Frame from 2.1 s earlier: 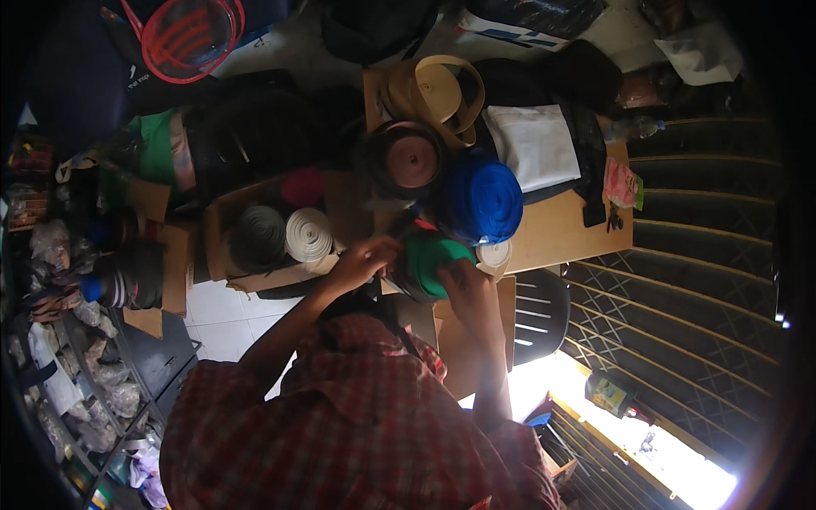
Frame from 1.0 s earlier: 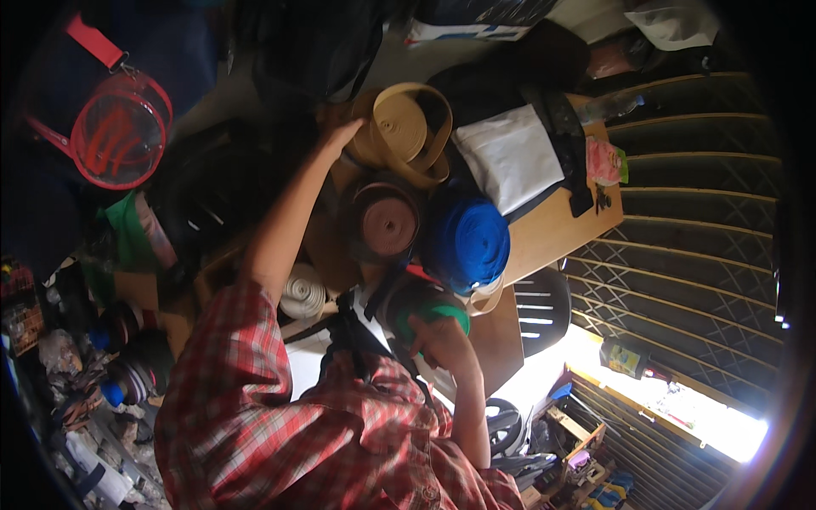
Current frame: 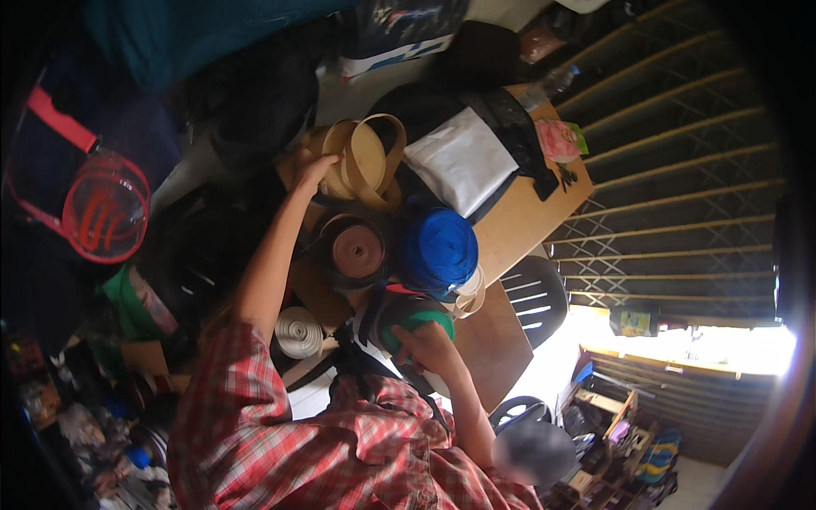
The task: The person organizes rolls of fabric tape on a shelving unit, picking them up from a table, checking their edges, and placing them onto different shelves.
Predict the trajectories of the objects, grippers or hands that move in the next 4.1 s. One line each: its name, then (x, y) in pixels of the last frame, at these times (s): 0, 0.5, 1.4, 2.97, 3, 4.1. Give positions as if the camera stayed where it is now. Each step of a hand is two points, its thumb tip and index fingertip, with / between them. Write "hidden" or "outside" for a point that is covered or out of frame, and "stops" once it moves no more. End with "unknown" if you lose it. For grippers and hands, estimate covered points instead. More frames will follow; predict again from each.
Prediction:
large tan webbing roll: (356, 158) (442, 66) hidden hidden hidden outside
left hand: (343, 156)/(326, 144) (419, 56)/(403, 38) unknown
right hand: (398, 328)/(402, 357) (395, 326)/(401, 358) (398, 348)/(402, 348) outside outside outside

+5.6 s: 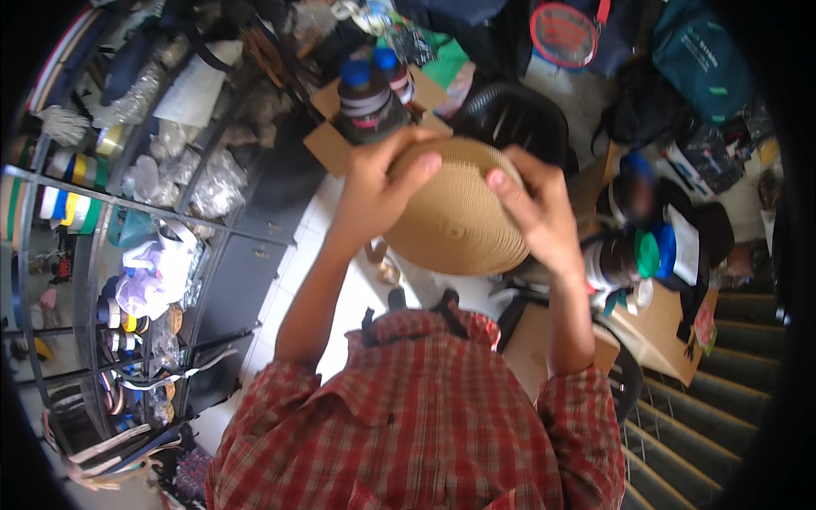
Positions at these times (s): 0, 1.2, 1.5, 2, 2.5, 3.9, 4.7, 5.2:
large tan webbing roll: (456, 210) (454, 225) (475, 220) (451, 228) (316, 235) (232, 245) (246, 240) (260, 239)
left hand: (436, 154)/(439, 140) (416, 184)/(400, 186) (445, 189)/(432, 179) (430, 208)/(421, 190) (271, 229)/(273, 216) (198, 267)/(191, 247) (204, 261)/(212, 250) (213, 263)/(232, 261)
right hand: (488, 175)/(491, 172) (471, 185)/(461, 173) (483, 198)/(488, 180) (453, 211)/(459, 182) (323, 199)/(326, 185) (245, 208)/(252, 192) (272, 196)/(278, 197) (294, 194)/(287, 193)

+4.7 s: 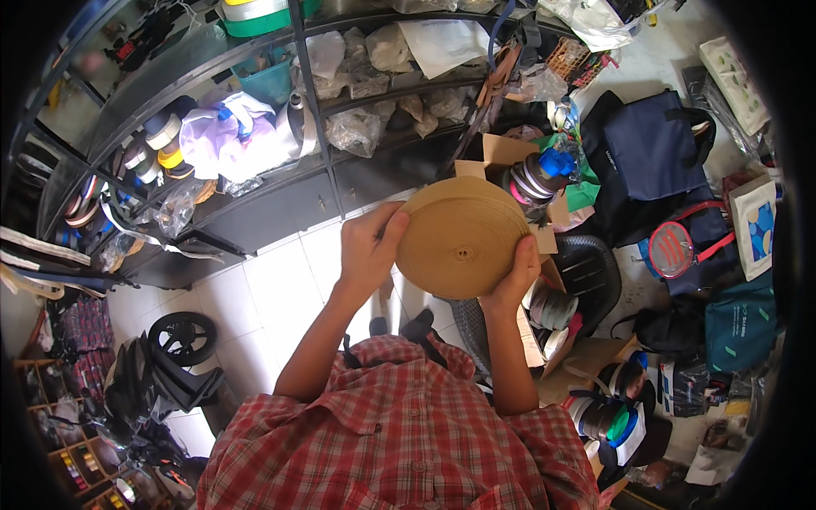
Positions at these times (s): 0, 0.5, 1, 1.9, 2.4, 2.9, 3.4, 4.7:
large tan webbing roll: (463, 238) (457, 241) (457, 230) (464, 239) (533, 205) (593, 199) (605, 234) (626, 271)
left hand: (401, 213)/(403, 206) (394, 217)/(398, 227) (401, 214)/(406, 211) (447, 203)/(445, 182) (494, 181)/(492, 154) (572, 161)/(567, 156) (608, 205)/(603, 192) (626, 243)/(623, 231)
right hand: (528, 236)/(509, 231) (522, 241)/(500, 227) (523, 241)/(503, 222) (484, 213)/(485, 204) (572, 202)/(563, 190) (625, 231)/(608, 204) (612, 221)/(611, 205) (639, 260)/(643, 245)

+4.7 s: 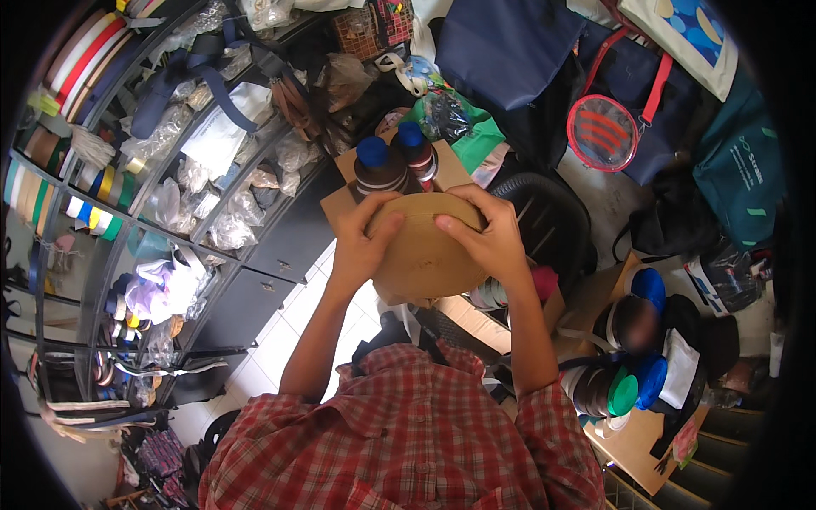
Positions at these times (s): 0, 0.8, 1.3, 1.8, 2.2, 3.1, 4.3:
large tan webbing roll: (427, 249) (383, 324) (311, 385) (260, 421) (264, 415) (226, 415) (198, 337)
left hand: (402, 216)/(401, 199) (310, 326)/(298, 304) (289, 417)/(272, 386) (242, 407)/(231, 379) (220, 398)/(230, 377) (194, 412)/(199, 393) (168, 348)/(177, 337)
right hand: (437, 223)/(442, 195) (392, 302)/(379, 277) (319, 363)/(300, 341) (260, 410)/(227, 391) (275, 408)/(256, 383) (211, 395)/(198, 371) (189, 304)/(192, 296)

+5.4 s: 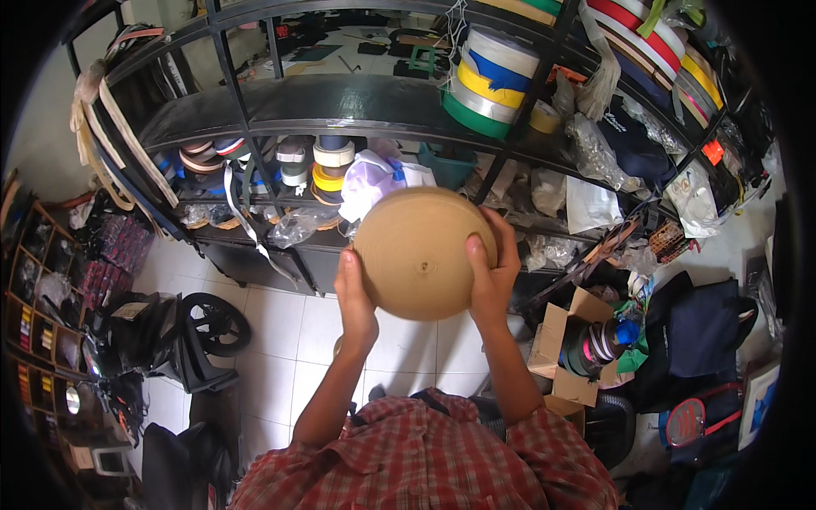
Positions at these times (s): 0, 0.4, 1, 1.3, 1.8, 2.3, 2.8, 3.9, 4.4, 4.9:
large tan webbing roll: (425, 254) (442, 206) (474, 159) (477, 143) (488, 143) (472, 131) (463, 111) (467, 38) (482, 43) (478, 43)
left hand: (350, 252)/(370, 241) (369, 211)/(386, 196) (421, 153)/(408, 138) (437, 147)/(407, 131) (432, 156)/(426, 154) (410, 115)/(409, 104) (428, 126)/(395, 115) outside/(435, 4) (428, 5)/(451, 8) (444, 14)/(454, 12)
right hand: (464, 244)/(476, 214) (500, 212)/(510, 196) (512, 154)/(506, 139) (527, 154)/(515, 141) (545, 154)/(529, 143) (510, 134)/(502, 124) (510, 135)/(506, 130) (541, 76)/(550, 60) (535, 74)/(542, 58) (534, 76)/(537, 67)

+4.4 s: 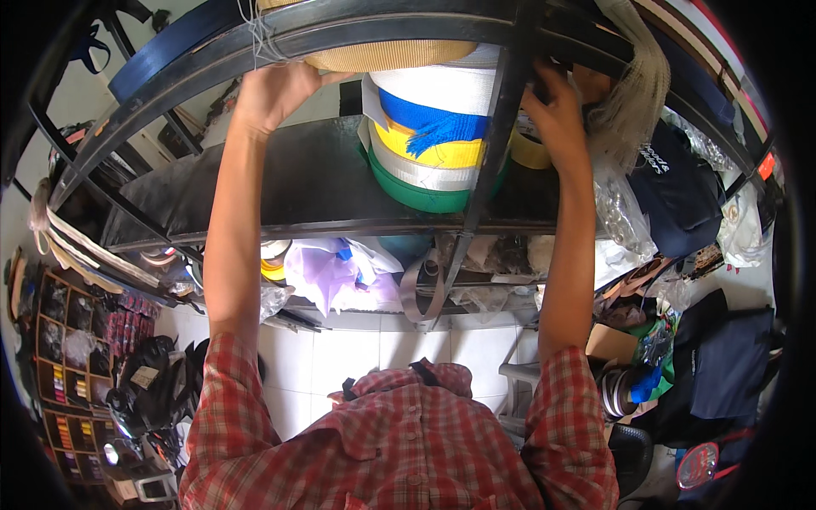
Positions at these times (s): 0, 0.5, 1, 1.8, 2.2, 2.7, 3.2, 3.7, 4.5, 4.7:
large tan webbing roll: (391, 54) (388, 53) (375, 44) (278, 27) (349, 51) (275, 142) (326, 165) (325, 165) (311, 170) (311, 170)
left hand: (268, 32)/(324, 13) (304, 32)/(339, 13) (288, 30)/(327, 11) (256, 21)/(289, 10) (262, 10)/outside (212, 135)/(234, 117) (274, 144)/(279, 140) (291, 115)/(297, 123) (286, 275)/(297, 290) (400, 372)/(380, 394)
right hand: (499, 85)/(510, 49) (502, 83)/(508, 63) (491, 78)/(498, 53) (453, 73)/(476, 41) (485, 86)/(504, 48) (527, 95)/(541, 70) (341, 219)/(344, 186) (305, 210)/(315, 199) (416, 378)/(426, 365) (460, 435)/(469, 429)

